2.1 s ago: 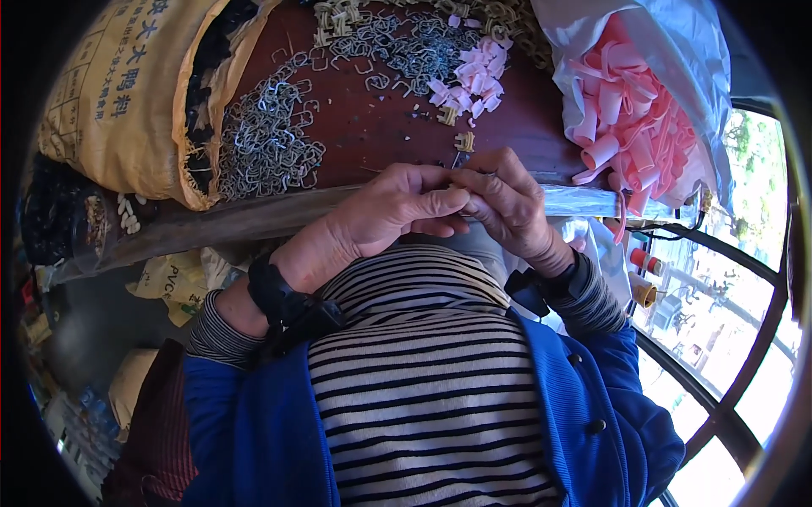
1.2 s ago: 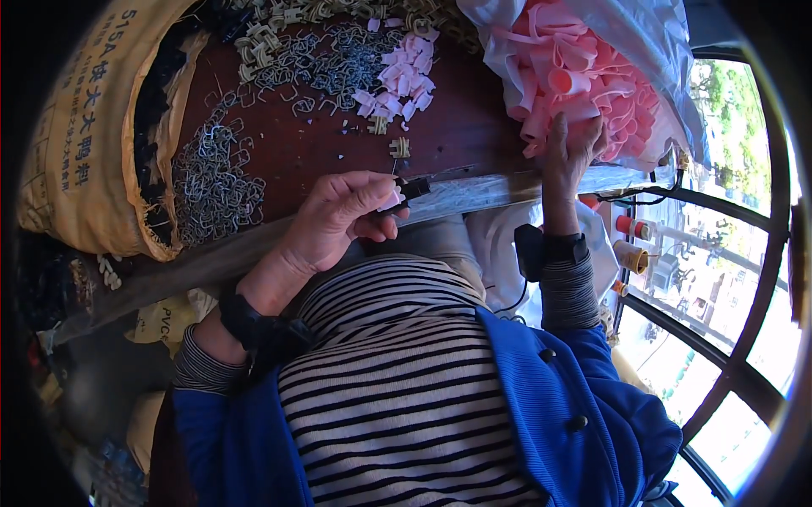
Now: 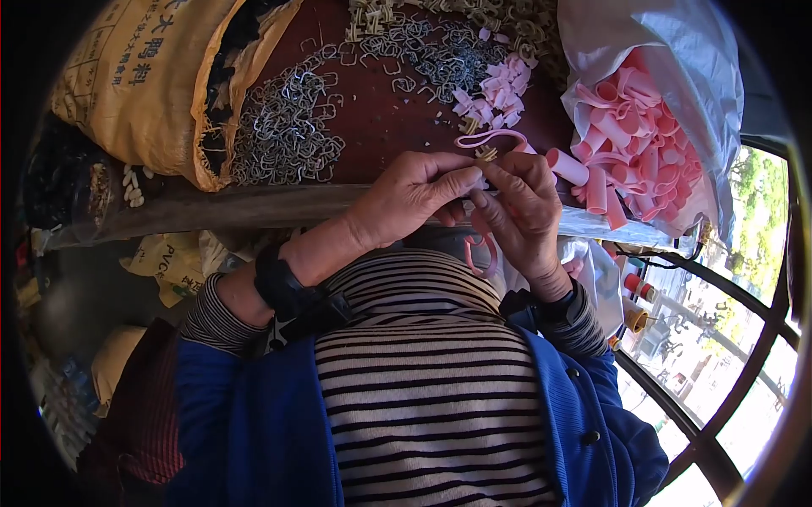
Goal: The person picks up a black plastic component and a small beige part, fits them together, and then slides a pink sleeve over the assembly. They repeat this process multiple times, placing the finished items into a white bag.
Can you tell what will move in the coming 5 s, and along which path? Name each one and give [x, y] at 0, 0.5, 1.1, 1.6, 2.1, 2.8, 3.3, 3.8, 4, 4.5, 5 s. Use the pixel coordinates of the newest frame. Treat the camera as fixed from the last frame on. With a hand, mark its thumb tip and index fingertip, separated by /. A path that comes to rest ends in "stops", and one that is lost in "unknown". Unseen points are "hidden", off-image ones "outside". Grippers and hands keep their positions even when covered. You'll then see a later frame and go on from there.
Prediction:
black plastic component: [480, 185] [452, 168] [455, 176] [456, 195] [461, 198] [440, 198] hidden hidden hidden hidden hidden
pink sleeve with loop: [497, 210] [533, 183] [500, 186] [482, 199] [470, 201] [454, 212] [556, 249] hidden hidden hidden hidden
black plastic component: hidden hidden hidden hidden hidden hidden hidden outside outside [327, 83] [344, 121]
small pink button piece: [477, 183] [442, 169] [436, 174] hidden hidden hidden hidden hidden hidden hidden hidden
left hand: [477, 177]/[489, 175] [445, 162]/[456, 155] [435, 166]/[440, 161] [443, 187]/[447, 182] [438, 189]/[445, 183] [435, 183]/[444, 169] [406, 166]/[402, 124] outside outside [309, 81]/[334, 66] [330, 117]/[349, 117]
right hand: [473, 200]/[482, 161] [511, 182]/[516, 154] [492, 209]/[501, 159] [469, 217]/[478, 173] [461, 219]/[464, 175] [434, 249]/[425, 162] [551, 247]/[556, 220] [539, 269]/[544, 249] [487, 221]/[487, 201] [433, 89]/[432, 85] [428, 83]/[431, 80]

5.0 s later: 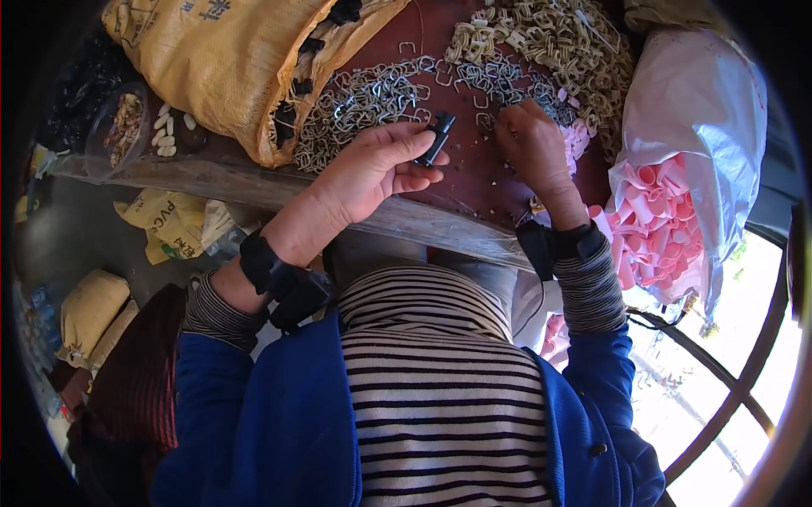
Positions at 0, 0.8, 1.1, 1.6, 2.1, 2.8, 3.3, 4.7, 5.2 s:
black plastic component: [434, 141] [446, 145] [458, 158] [466, 183] [464, 173] [461, 151] [476, 159] [486, 186] [482, 189]
left hand: [423, 133]/[438, 137] [432, 139]/[447, 147] [444, 151]/[461, 155] [454, 184]/[466, 180] [449, 176]/[461, 176] [443, 161]/[457, 155] [452, 169]/[470, 156] [461, 188]/[480, 183] [462, 191]/[476, 188]
right hand: [505, 124]/[507, 122] [499, 120]/[502, 116] [485, 172]/[487, 164] [473, 199]/[473, 193] [483, 182]/[482, 170] [492, 139]/[498, 138] [502, 171]/[492, 179] [504, 195]/[502, 194] [488, 205]/[499, 203]

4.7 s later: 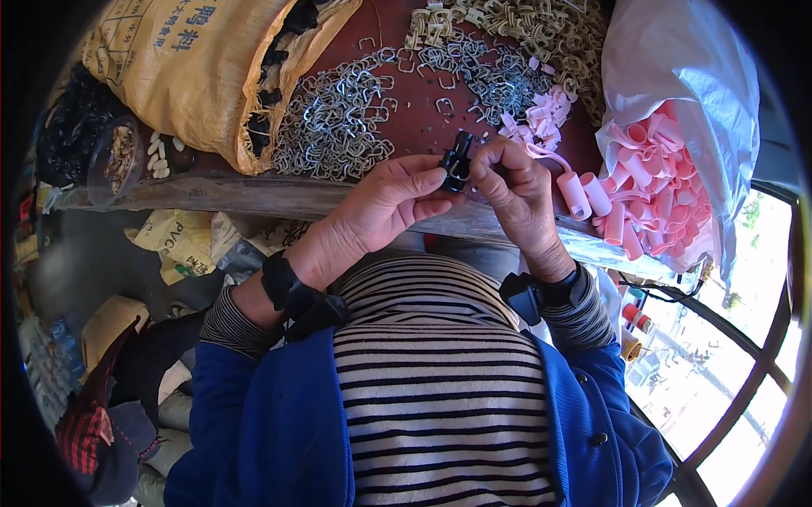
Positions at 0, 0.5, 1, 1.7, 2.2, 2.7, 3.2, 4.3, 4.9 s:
black plastic component: [457, 162] [453, 166] [434, 159] [408, 131] [402, 132] [414, 141] [429, 152] [426, 154] [445, 158]
small beige part: hidden hidden hidden hidden [445, 161] [457, 156] [439, 161] [427, 162] [446, 166]
left hand: [431, 168]/[452, 162] [433, 171]/[449, 167] [419, 166]/[433, 164] [392, 137]/[409, 139] [389, 137]/[403, 140] [404, 151]/[416, 145] [417, 162]/[429, 153] [419, 154]/[429, 160] [440, 161]/[448, 163]
right hand: [475, 168]/[475, 168] [462, 182]/[472, 178] [464, 126]/[467, 112] [452, 157]/[459, 153] [450, 176]/[436, 164] [471, 146]/[462, 143] [457, 148]/[447, 146] [545, 148]/[549, 141] [533, 157]/[516, 142]

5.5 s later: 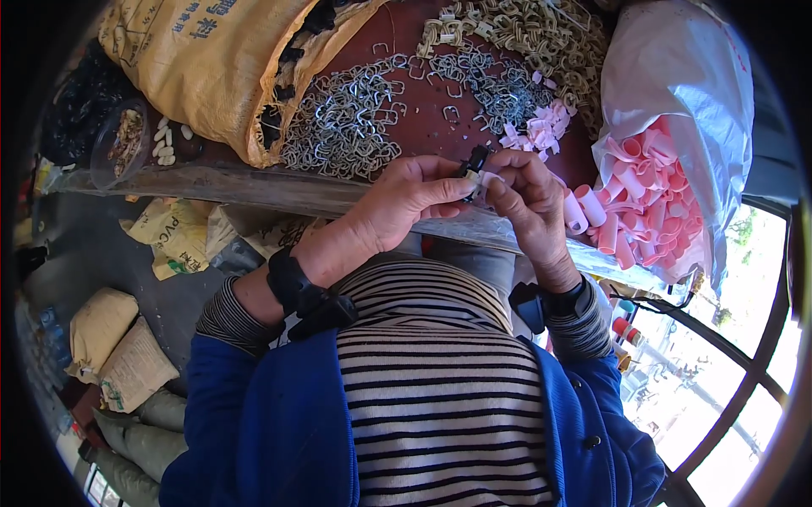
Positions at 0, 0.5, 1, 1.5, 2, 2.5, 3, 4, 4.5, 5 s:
pink sleeve with loop: [571, 212] [571, 212] [569, 211] [629, 220] [515, 229] [490, 223] [504, 227] [527, 263] hidden hidden
black plastic component: [472, 172] [475, 185] [484, 189] [476, 196] [481, 211] [474, 218] [497, 224] hidden hidden hidden
small beige part: [468, 183] [473, 187] [477, 192] [466, 200] [468, 207] hidden hidden hidden hidden hidden
small pink button piece: [486, 180] [471, 190] [476, 193] [466, 202] [470, 210] hidden hidden hidden hidden hidden
left hand: [464, 179]/[471, 176] [464, 185]/[473, 188] [474, 185]/[477, 197] [468, 195]/[472, 193] [470, 200]/[476, 196] [479, 212]/[478, 213] [486, 213]/[485, 216] [487, 231]/[493, 207] [446, 162]/[443, 150] [450, 121]/[446, 109]
right hand: [491, 185]/[491, 156] [466, 204]/[482, 169] [571, 221]/[583, 199] [629, 231]/[634, 206] [537, 209]/[507, 196] [491, 201]/[478, 190] [497, 192]/[473, 181] [506, 295]/[518, 245] [533, 187]/[535, 178] [498, 131]/[501, 130]

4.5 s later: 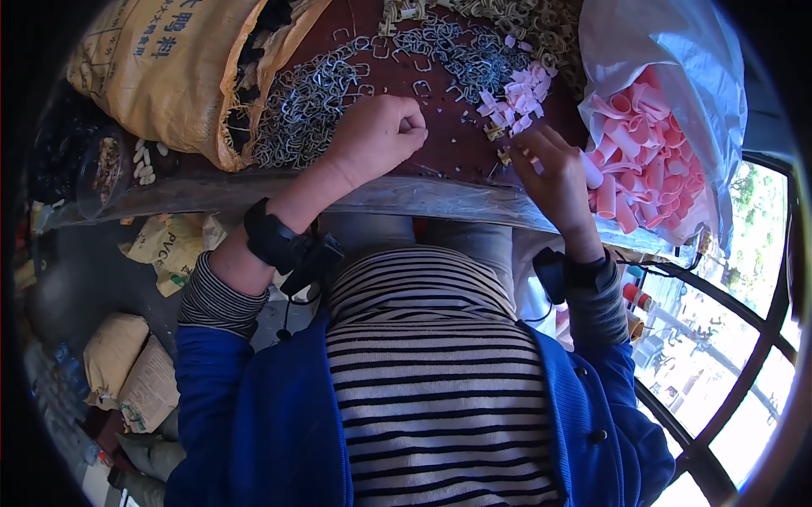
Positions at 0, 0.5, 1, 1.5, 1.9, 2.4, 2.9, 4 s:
black plastic component: hidden hidden hidden hidden [293, 39] [305, 29] [442, 137] [450, 158]
left hand: [420, 138]/[416, 127] [420, 96]/[414, 84] [394, 31]/[392, 11] [287, 19]/[289, 11] [285, 36]/[301, 23] [293, 35]/[296, 17] [440, 141]/[454, 138] [434, 155]/[449, 161]
right hand: [516, 153]/[517, 144] [473, 100]/[475, 99] [471, 102]/[472, 94] [480, 99]/[481, 94] [468, 119]/[466, 118] [467, 124]/[466, 120] [461, 153]/[466, 144] [459, 176]/[456, 166]

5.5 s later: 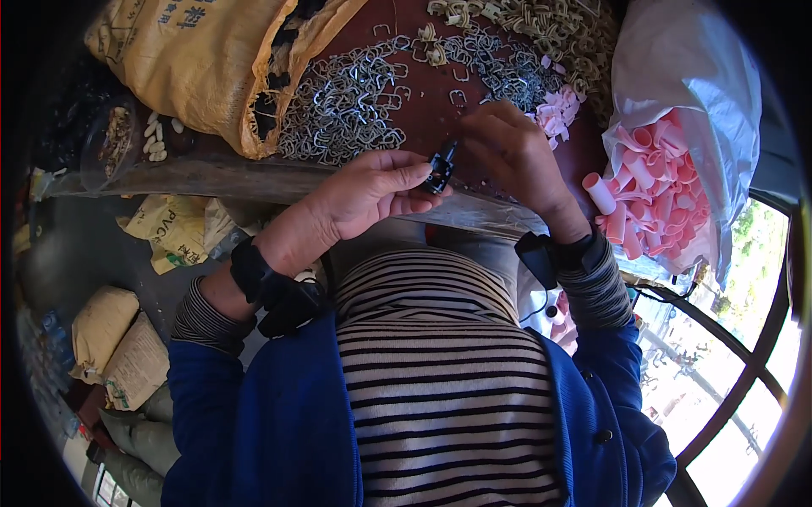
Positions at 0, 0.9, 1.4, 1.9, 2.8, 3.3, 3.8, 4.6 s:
black plastic component: [439, 170] [422, 134] [431, 126] [455, 136] [469, 157] [470, 163] [465, 159] [472, 161]
bent metal wire clip: [458, 98] [466, 111] [471, 118] [474, 150] hidden hidden hidden hidden
left hand: [426, 164]/[442, 170] [403, 130]/[423, 136] [411, 125]/[431, 127] [431, 133]/[458, 136] [448, 160]/[467, 152] [454, 166]/[467, 162] stops
right hand: [474, 150]/[467, 124] [473, 124]/[471, 111] [477, 116]/[469, 109] [480, 146]/[465, 147] [477, 170]/[489, 168] [473, 175]/[481, 172] [530, 184]/[538, 180] [530, 178]/[524, 175]

